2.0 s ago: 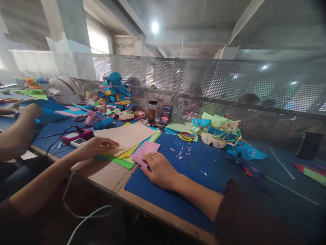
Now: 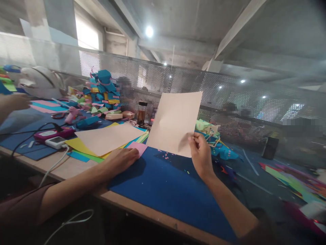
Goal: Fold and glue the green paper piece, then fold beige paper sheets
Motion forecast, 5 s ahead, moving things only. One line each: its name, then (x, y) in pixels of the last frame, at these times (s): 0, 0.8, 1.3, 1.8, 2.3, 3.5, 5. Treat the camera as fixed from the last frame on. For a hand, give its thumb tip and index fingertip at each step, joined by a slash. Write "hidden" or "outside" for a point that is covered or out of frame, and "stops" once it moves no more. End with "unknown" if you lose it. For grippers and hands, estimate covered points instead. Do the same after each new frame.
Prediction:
beige paper sheet: (175, 123) (179, 125) (167, 136) (168, 141) (189, 127) (162, 158) (160, 147)
small pink paper square: (138, 148) (134, 131) (131, 135) (132, 154) stops
left hand: (138, 156)/(138, 157) (130, 121)/(128, 124) (128, 133)/(125, 137) (144, 128)/(145, 126) (149, 131)/(149, 131) (146, 139)/(146, 139) (143, 137)/(144, 137)
right hand: (190, 137)/(188, 135) (198, 138)/(197, 136) (193, 139)/(190, 137) (194, 140)/(191, 137) (208, 134)/(204, 132) (189, 148)/(188, 146) (188, 151)/(182, 147)

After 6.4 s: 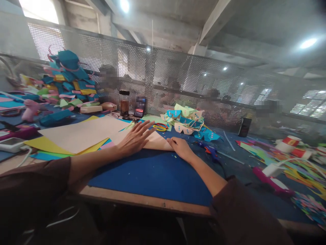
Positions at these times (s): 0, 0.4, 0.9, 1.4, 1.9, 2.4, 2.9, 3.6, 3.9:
left hand: (148, 138)/(157, 130) (153, 147)/(156, 142) (152, 149)/(159, 143) (154, 154)/(160, 147) (155, 154)/(160, 146) (155, 153)/(159, 145) stops
right hand: (167, 140)/(170, 147) (166, 142)/(170, 149) (166, 144)/(169, 149) (167, 144)/(170, 148) (172, 145)/(173, 148) (176, 147)/(175, 149) (180, 146)/(179, 150) stops

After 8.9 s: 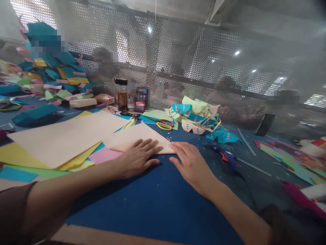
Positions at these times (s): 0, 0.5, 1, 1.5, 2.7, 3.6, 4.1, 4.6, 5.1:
beige paper sheet: (141, 136) (141, 136) (142, 137) (142, 138) (140, 136) (139, 136) (140, 137) (144, 134) (147, 139)
left hand: (160, 161)/(162, 148) (159, 160)/(163, 147) (159, 160)/(163, 150) (158, 160)/(163, 153) (161, 149)/(161, 151) (166, 150)/(162, 149) (160, 149)/(161, 148) (150, 149)/(155, 145) (141, 149)/(146, 144)
right hand: (172, 158)/(170, 146) (163, 166)/(161, 152) (163, 166)/(161, 152) (163, 165)/(161, 154) (182, 152)/(179, 151) (181, 152)/(175, 153) stops

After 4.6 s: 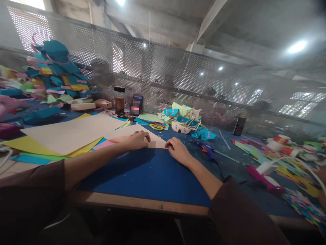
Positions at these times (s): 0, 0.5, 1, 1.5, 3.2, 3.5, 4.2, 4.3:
beige paper sheet: (139, 132) (142, 137) (141, 137) (141, 137) (138, 138) (138, 137) (148, 138) (150, 138)
left hand: (144, 145)/(149, 142) (136, 144)/(140, 141) (137, 144)/(136, 141) (133, 144)/(136, 140) unknown
right hand: (171, 147)/(166, 148) (171, 147)/(166, 148) (171, 147)/(166, 148) (171, 147)/(166, 148) (171, 148)/(166, 148) (170, 146)/(167, 145) (179, 141)/(175, 138) (181, 141)/(177, 139)

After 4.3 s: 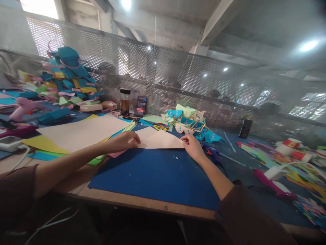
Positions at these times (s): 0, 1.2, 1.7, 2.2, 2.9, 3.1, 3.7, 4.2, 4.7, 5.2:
beige paper sheet: (155, 139) (148, 136) (150, 136) (150, 135) (148, 136) (148, 136) (148, 135) (150, 134) stops
left hand: (140, 145)/(139, 144) (162, 147)/(160, 147) (163, 146)/(160, 147) (163, 146)/(160, 147) (165, 147)/(165, 146) (168, 145)/(165, 142) (165, 145)/(164, 138) (158, 147)/(163, 139) (159, 148)/(159, 139) (154, 147)/(160, 140)
right hand: (185, 143)/(181, 140) (173, 149)/(170, 148) (182, 150)/(177, 147) (191, 151)/(183, 148) (180, 148)/(174, 149) stops

